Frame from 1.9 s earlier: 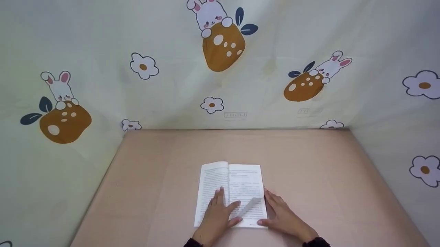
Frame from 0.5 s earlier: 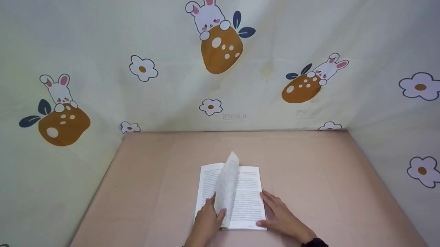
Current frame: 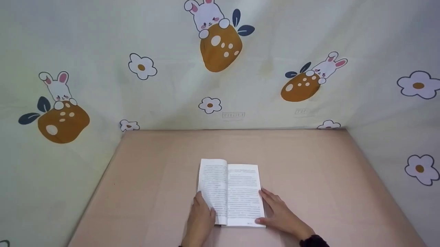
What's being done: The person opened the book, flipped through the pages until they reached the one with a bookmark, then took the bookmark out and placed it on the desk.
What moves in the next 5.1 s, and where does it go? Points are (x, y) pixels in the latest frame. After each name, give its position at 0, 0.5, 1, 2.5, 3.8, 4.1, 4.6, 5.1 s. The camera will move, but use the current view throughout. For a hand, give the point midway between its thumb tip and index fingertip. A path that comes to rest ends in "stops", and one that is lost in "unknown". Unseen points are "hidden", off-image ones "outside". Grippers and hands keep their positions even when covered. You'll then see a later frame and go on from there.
left hand: (203, 203) (207, 201) (224, 214) (237, 217) (238, 215) (236, 212) (234, 207) (224, 198)

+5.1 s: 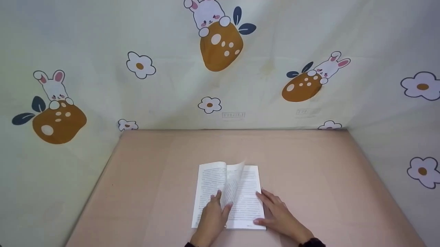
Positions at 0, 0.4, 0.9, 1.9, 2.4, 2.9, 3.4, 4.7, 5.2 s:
left hand: (224, 200) (212, 203) (205, 202) (219, 208) (223, 205) (231, 216) (235, 219) (233, 212) (224, 202)

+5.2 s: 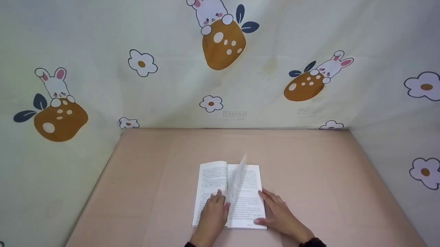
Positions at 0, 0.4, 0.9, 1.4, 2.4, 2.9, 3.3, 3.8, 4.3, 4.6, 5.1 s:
left hand: (225, 202) (213, 205) (207, 203) (209, 208) (214, 206) (225, 207) (234, 219) stops
right hand: (254, 207) (254, 208) (254, 207) (253, 207) (253, 208) (255, 211) (255, 211) (255, 206) (256, 204) (256, 201) (259, 196)

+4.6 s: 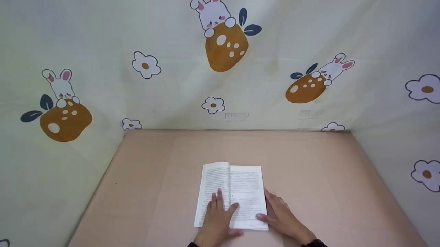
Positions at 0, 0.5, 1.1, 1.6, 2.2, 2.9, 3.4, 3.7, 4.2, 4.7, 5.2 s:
left hand: (237, 221) (236, 220) (232, 214) (223, 202) (209, 206) (224, 212) (227, 211) (238, 219) (238, 222) (239, 221) (236, 216)
right hand: (258, 202) (261, 197) (260, 199) (259, 203) (256, 204) (256, 207) (255, 211) (257, 213) (256, 212) (258, 207) (258, 208)

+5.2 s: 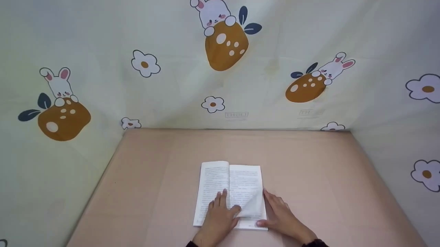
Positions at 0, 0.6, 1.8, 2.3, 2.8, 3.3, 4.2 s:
left hand: (236, 215) (228, 203) (208, 204) (214, 205) (225, 209) (238, 216) (241, 220)

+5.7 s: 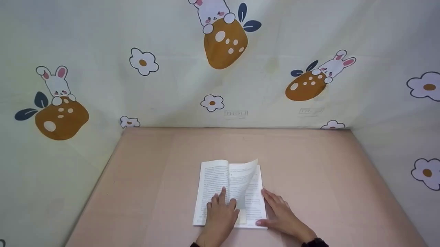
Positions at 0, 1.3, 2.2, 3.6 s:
left hand: (234, 210) (209, 210) (213, 202) (229, 209)

